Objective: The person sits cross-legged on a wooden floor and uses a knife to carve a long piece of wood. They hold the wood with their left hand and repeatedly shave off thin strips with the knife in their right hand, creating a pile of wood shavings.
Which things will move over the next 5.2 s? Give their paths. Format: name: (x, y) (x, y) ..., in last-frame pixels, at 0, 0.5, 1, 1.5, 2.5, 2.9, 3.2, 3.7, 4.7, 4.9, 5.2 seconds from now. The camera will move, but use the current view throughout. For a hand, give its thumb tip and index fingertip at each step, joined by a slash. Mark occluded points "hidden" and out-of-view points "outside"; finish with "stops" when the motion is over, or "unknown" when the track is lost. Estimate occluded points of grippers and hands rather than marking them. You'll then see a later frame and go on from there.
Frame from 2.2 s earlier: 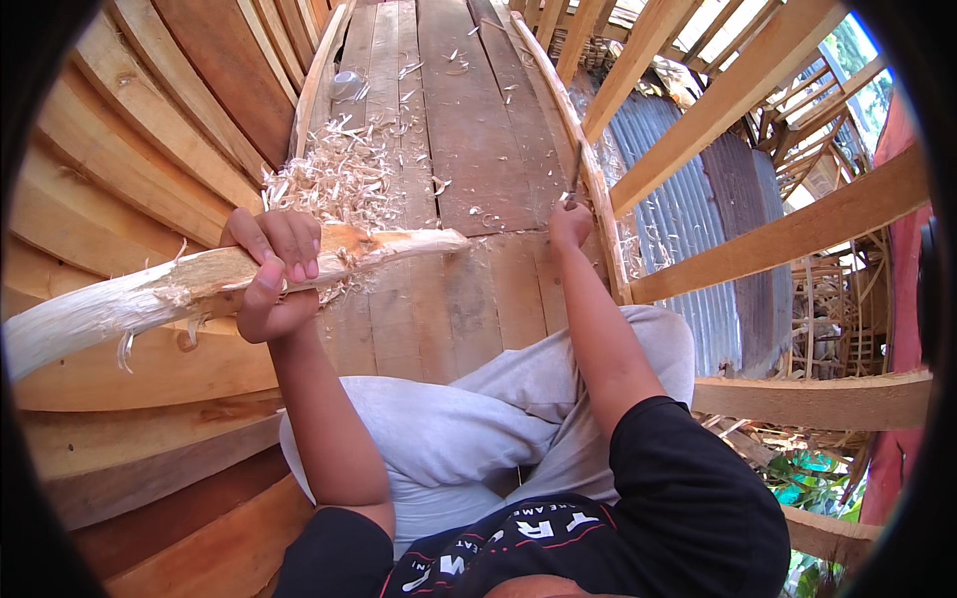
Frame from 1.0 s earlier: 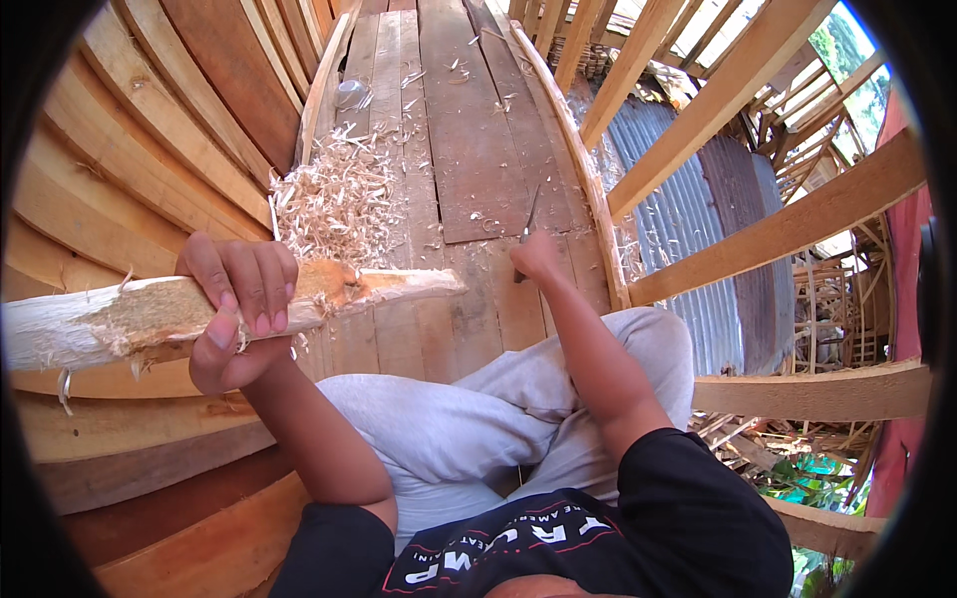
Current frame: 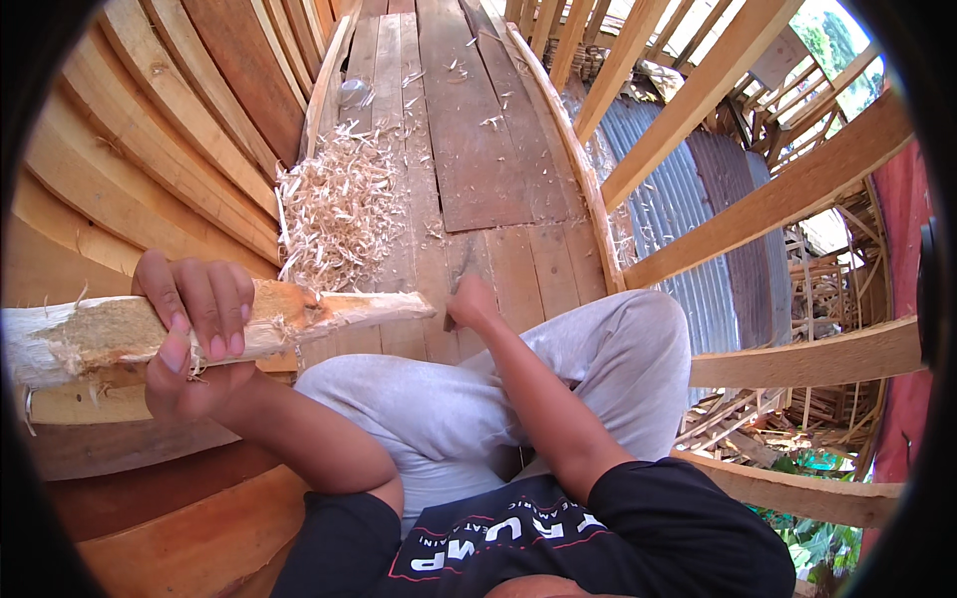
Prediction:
long pale wooden stick: (209, 324) (197, 335) (189, 340) (223, 257) (244, 231) (231, 236) (236, 231) (246, 223) (241, 226) stops
carving knife: (459, 281) (446, 266) (410, 265) (533, 139) (460, 123) (426, 136) (418, 149) (452, 120) (426, 116) (418, 113) (401, 115)
left hand: (172, 345)/(173, 317) (162, 359)/(164, 326) (154, 362)/(158, 332) (229, 273)/(226, 254) (270, 244)/(261, 231) (273, 249)/(262, 231) (273, 245)/(263, 228) (273, 244)/(261, 226) (276, 248)/(263, 225) (275, 251)/(262, 228) (280, 256)/(266, 229)
right hand: (450, 297)/(457, 297) (450, 285)/(451, 277) (425, 279)/(425, 271) (531, 151)/(532, 147) (473, 145)/(470, 143) (445, 158)/(445, 160) (434, 153)/(432, 155) (474, 125)/(468, 123) (433, 124)/(432, 121) (426, 122)/(426, 119) (422, 122)/(417, 121)

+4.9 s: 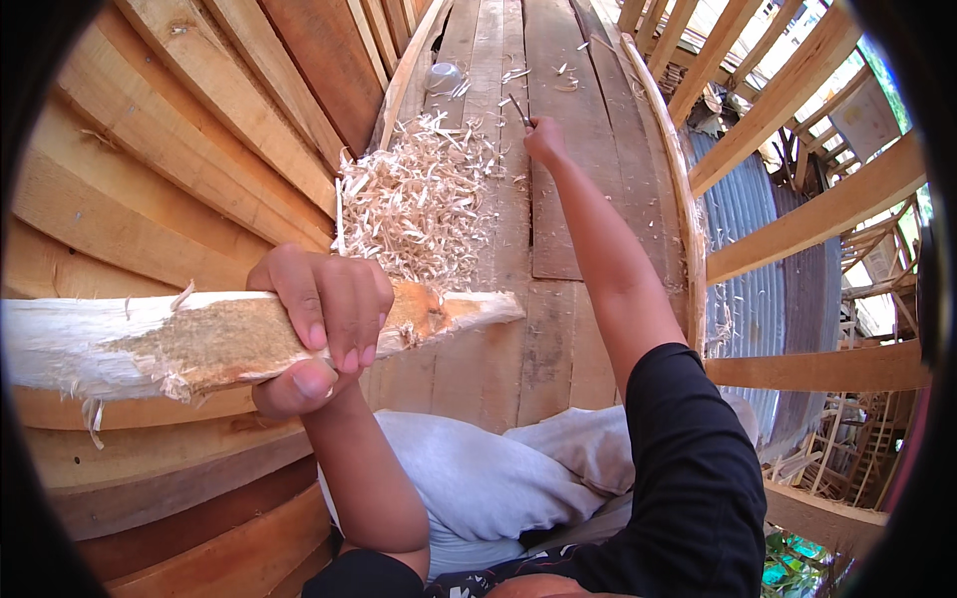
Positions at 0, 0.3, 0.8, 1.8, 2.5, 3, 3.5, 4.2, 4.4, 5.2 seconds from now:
long pale wooden stick: (257, 335) (266, 336) (250, 327) (200, 338) (314, 343) (379, 297) (403, 376) (319, 345) (346, 348) (411, 389)
carving knife: (523, 117) (505, 115) (528, 163) (579, 216) (560, 252) (577, 260) (520, 242) (540, 252) (550, 231) (533, 229)
left hand: (323, 376)/(304, 326) (331, 385)/(309, 331) (333, 363)/(318, 317) (355, 350)/(335, 322) (485, 335)/(444, 285) (415, 332)/(408, 260) (442, 370)/(448, 350) (403, 327)/(415, 312) (445, 333)/(449, 314) (523, 373)/(508, 348)
right hand: (532, 129)/(531, 126) (528, 129)/(522, 126) (537, 184)/(537, 174) (590, 248)/(593, 253) (571, 282)/(576, 274) (581, 264)/(581, 293) (577, 262)/(560, 286) (582, 262)/(571, 287) (586, 249)/(576, 283) (593, 246)/(583, 272)

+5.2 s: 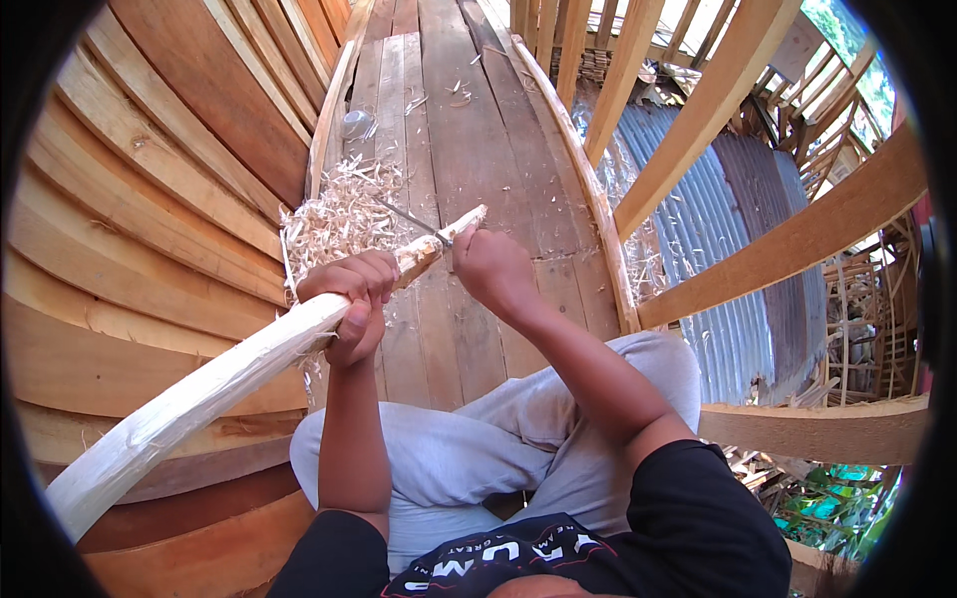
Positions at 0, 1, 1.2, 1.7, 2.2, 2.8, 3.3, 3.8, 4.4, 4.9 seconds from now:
long pale wooden stick: (296, 332) (269, 312) (260, 307) (270, 308) (279, 315) (272, 315) (279, 315) (274, 313) (264, 311) (252, 314)
carving knife: (426, 229) (441, 232) (439, 229) (444, 228) (455, 230) (460, 232) (455, 225) (493, 223) (545, 222) (590, 189)
long thin wood sliver: hidden hidden hidden hidden hidden hidden hidden (506, 180) (564, 206) (563, 190)
left hand: (364, 311)/(363, 302) (300, 297)/(312, 295) (298, 292)/(310, 290) (297, 300)/(311, 298) (320, 304)/(327, 301) (299, 314)/(306, 310) (319, 313)/(324, 305) (310, 321)/(316, 311) (272, 324)/(283, 316) (278, 323)/(289, 315)
right hand: (477, 228)/(482, 254) (481, 225)/(491, 252) (481, 224)/(492, 248) (479, 228)/(491, 254) (492, 226)/(501, 245) (482, 232)/(493, 259) (490, 221)/(502, 244) (510, 225)/(516, 246) (556, 229)/(562, 226) (535, 193)/(537, 199)

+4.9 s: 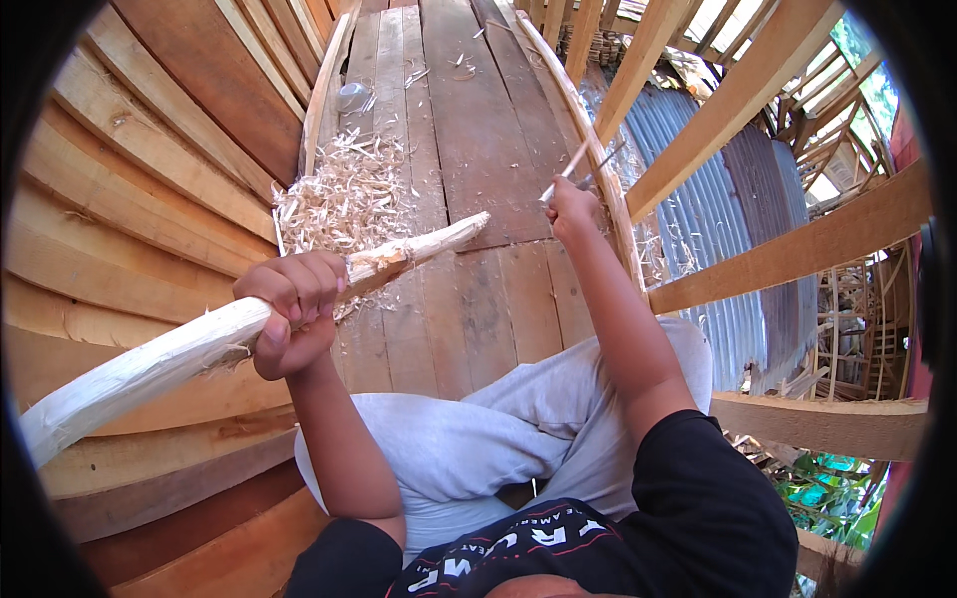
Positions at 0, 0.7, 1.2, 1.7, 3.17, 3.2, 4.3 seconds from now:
long pale wooden stick: (247, 320) (240, 287) (231, 307) (236, 325) (225, 318) (226, 318) (253, 320)
carving knife: (595, 170) (461, 205) (452, 228) (446, 226) (443, 258) (444, 258) (433, 229)
left hand: (278, 330)/(289, 318) (253, 287)/(267, 261) (215, 288)/(233, 290) (264, 307)/(232, 286) (227, 280)/(223, 287) (228, 281)/(223, 287) (268, 297)/(274, 287)
right hand: (539, 173)/(539, 179) (476, 225)/(485, 241) (477, 235)/(489, 244) (469, 239)/(483, 261) (461, 293)/(485, 293) (460, 293)/(484, 294) (472, 226)/(478, 257)

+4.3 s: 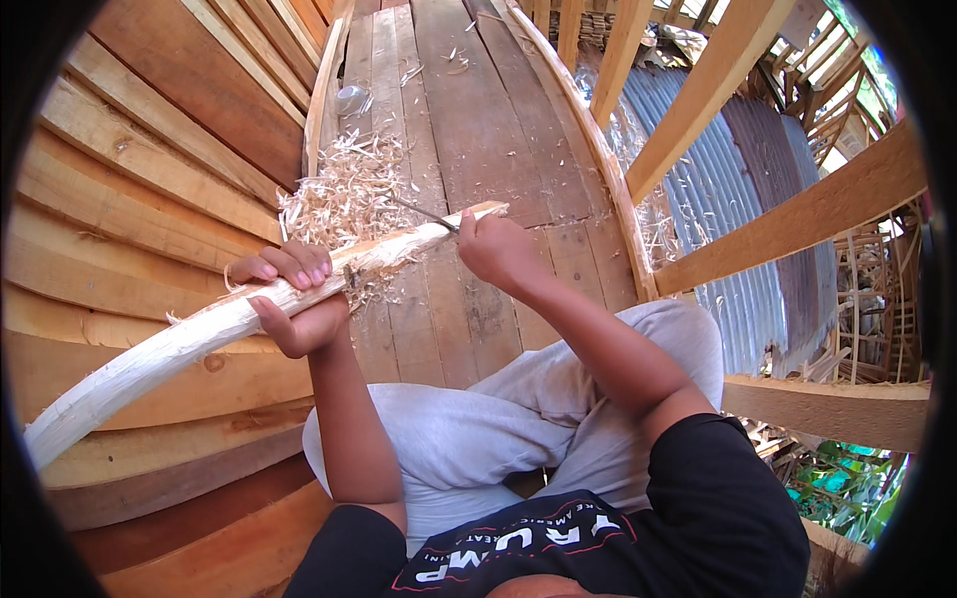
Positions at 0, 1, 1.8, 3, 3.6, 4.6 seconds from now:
right hand: (473, 213)/(482, 244) (481, 214)/(490, 238) (488, 206)/(499, 232) (488, 202)/(498, 229) (481, 210)/(491, 234) (480, 205)/(487, 231)

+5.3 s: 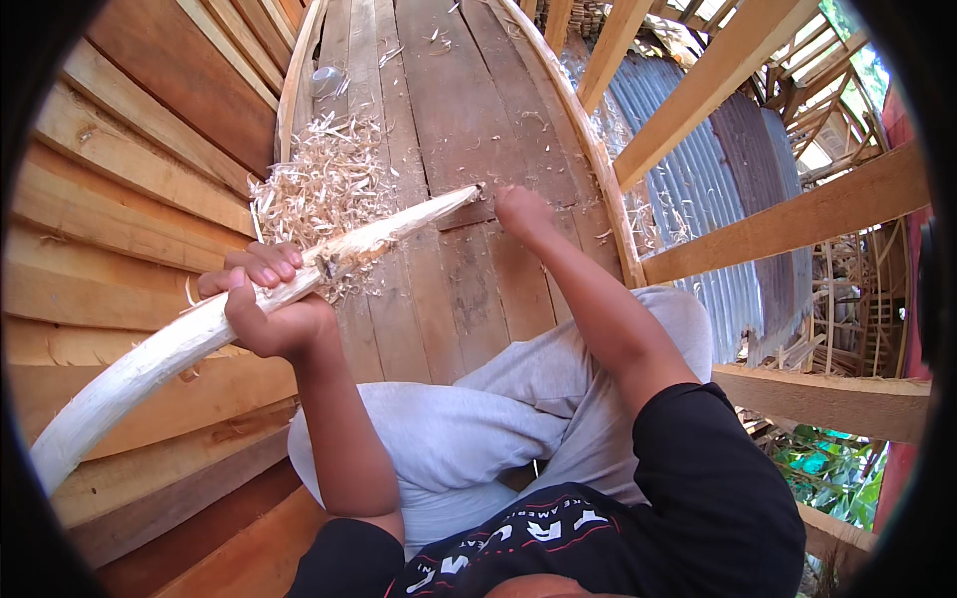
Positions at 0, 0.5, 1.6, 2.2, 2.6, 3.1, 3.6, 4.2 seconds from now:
long pale wooden stick: (239, 308) (233, 316) (229, 327) (237, 313) (238, 312) (244, 311) (252, 305) (247, 316)
carving knife: (483, 191) (446, 200) (424, 207) (462, 194) (406, 211) (449, 200) (464, 196) (449, 203)
left hand: (235, 283)/(232, 292) (236, 292)/(234, 296) (245, 306)/(237, 301) (229, 292)/(230, 296) (223, 291)/(224, 298) (226, 295)/(228, 299) (238, 296)/(241, 298) (233, 301)/(232, 301)
right hand: (487, 191)/(492, 213) (467, 193)/(475, 217) (466, 203)/(474, 226) (474, 192)/(481, 218) (453, 200)/(462, 218) (473, 196)/(479, 215) (476, 196)/(484, 215) (484, 196)/(491, 213)

